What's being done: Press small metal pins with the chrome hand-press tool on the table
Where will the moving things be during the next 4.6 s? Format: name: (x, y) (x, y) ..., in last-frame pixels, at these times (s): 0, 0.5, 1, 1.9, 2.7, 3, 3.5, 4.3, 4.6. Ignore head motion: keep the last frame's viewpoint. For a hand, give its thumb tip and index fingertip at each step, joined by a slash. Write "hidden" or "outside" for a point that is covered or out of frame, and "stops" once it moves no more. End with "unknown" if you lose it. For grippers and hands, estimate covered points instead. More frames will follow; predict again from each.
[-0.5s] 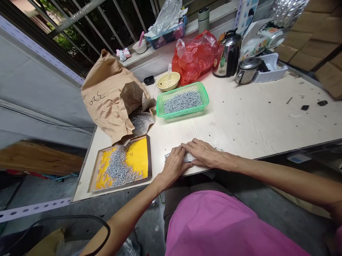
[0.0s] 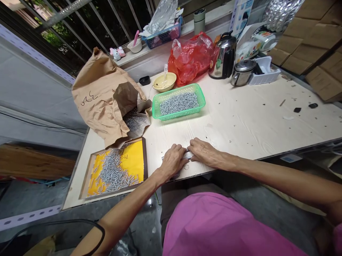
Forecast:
chrome hand-press pliers: (187, 155) (174, 154) (172, 163) (168, 169) (174, 163) (174, 162) (175, 162) (174, 162) (182, 158)
left hand: (188, 159)/(187, 154) (188, 160)/(189, 152) (198, 172)/(198, 161) (137, 182)/(135, 183) (167, 166)/(166, 170) (168, 166)/(166, 171) (171, 169)/(164, 175) (167, 167)/(163, 175) (185, 166)/(185, 152)
right hand: (193, 157)/(192, 153) (191, 160)/(189, 147) (181, 142)/(181, 142) (155, 122)/(153, 120) (189, 164)/(190, 166) (190, 163)/(191, 165) (188, 165)/(188, 161) (187, 162)/(184, 153) (187, 164)/(179, 150)

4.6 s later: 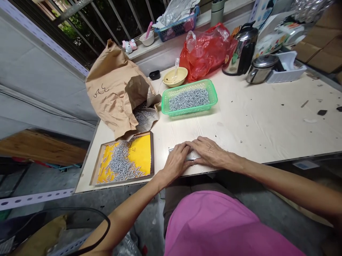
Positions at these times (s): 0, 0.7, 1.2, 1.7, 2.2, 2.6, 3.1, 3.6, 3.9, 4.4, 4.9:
chrome hand-press pliers: (190, 154) (198, 150) (196, 148) (180, 157) (181, 153) (182, 162) (181, 158) (184, 151) (184, 153) stops
left hand: (192, 162)/(192, 149) (195, 156)/(194, 150) (196, 155)/(195, 147) (207, 171)/(207, 160) (209, 176)/(207, 165) (142, 169)/(143, 170) (132, 169)/(137, 172) (168, 160)/(166, 162) (180, 160)/(176, 164) (183, 160)/(178, 167) (179, 162)/(178, 167)
right hand: (194, 160)/(187, 146) (202, 157)/(201, 149) (200, 154)/(197, 144) (190, 137)/(189, 136) (170, 168)/(171, 170) (172, 108)/(172, 106) (190, 153)/(189, 155) (198, 153)/(198, 155) (198, 151)/(200, 153) (200, 151)/(200, 153) (198, 157)/(189, 140)

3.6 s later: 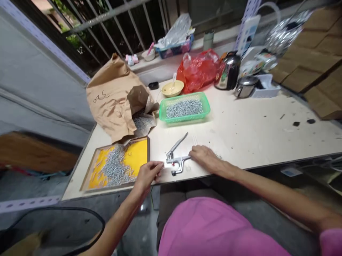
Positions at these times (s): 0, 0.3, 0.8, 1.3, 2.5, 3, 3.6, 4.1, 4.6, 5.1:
chrome hand-press pliers: (180, 158) (180, 160) (181, 160) (181, 160) (186, 155) (188, 153) (176, 156) (175, 163) stops
left hand: (164, 165)/(162, 167) (176, 165)/(172, 169) (178, 165)/(174, 172) (175, 168)/(174, 173) (188, 161)/(187, 146) (190, 153)/(188, 152) (194, 163)/(194, 154) (198, 173)/(197, 161) (199, 174)/(197, 161) (123, 164)/(124, 165)
right hand: (193, 159)/(193, 161) (193, 157)/(194, 159) (195, 157)/(195, 160) (193, 163)/(185, 146) (193, 161)/(189, 149) (191, 152)/(193, 151) (190, 152)/(190, 147) (172, 161)/(173, 164) (158, 152)/(156, 155) (183, 133)/(180, 127)

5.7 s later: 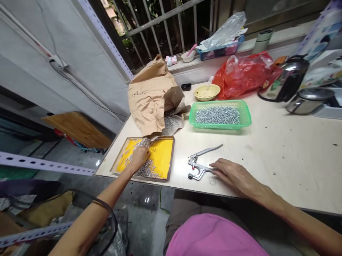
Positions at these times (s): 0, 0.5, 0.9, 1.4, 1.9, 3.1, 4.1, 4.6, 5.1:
chrome hand-press pliers: (202, 166) (203, 166) (203, 166) (204, 166) (203, 166) (213, 161) (204, 166) (203, 170) (203, 170)
left hand: (148, 153)/(148, 155) (192, 162)/(189, 166) (196, 167)/(191, 172) (197, 171)/(191, 176) (198, 172)/(192, 177) (217, 163)/(212, 161) (224, 187)/(226, 176) (182, 170)/(182, 170) (155, 168)/(157, 169)
right hand: (215, 171)/(210, 169) (220, 172)/(216, 173) (220, 171)/(218, 174) (218, 176)/(214, 159) (218, 172)/(216, 156) (217, 160)/(219, 161) unknown

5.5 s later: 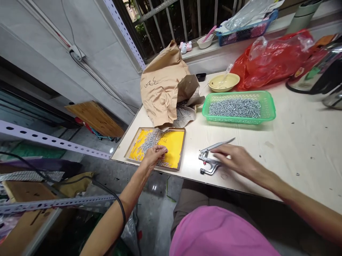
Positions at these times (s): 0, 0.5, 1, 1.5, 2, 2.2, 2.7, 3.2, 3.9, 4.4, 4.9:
chrome hand-press pliers: (214, 161) (211, 161) (211, 161) (211, 161) (211, 161) (211, 161) (215, 158) (215, 158) (214, 159) (216, 157) (229, 156)
left hand: (169, 150)/(166, 150) (170, 152)/(170, 149) (163, 155)/(165, 155) (164, 154)/(164, 157) (177, 158)/(176, 159) (199, 162)/(197, 161) (207, 162)/(201, 164) (208, 165)/(203, 166) (211, 167)/(204, 168) (212, 161)/(210, 159) (228, 162)/(229, 149)
right hand: (214, 154)/(209, 154) (166, 155)/(170, 159) (163, 153)/(165, 156) (165, 153)/(164, 157) (175, 153)/(173, 155) (199, 157)/(193, 156) (235, 164)/(230, 155) (239, 167)/(230, 162) (227, 166)/(223, 145) (228, 162)/(230, 154) (235, 164)/(235, 153)

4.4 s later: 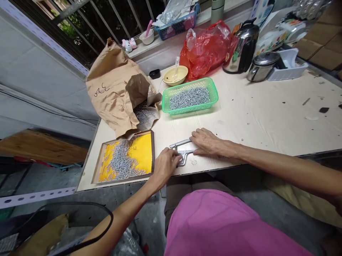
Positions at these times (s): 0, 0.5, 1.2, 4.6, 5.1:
chrome hand-press pliers: (184, 151) (194, 146) (181, 148) (182, 159) (182, 159)
left hand: (181, 157)/(179, 155) (194, 152)/(193, 140) (197, 155)/(196, 145) (136, 167)/(137, 167) (135, 167)/(138, 166)

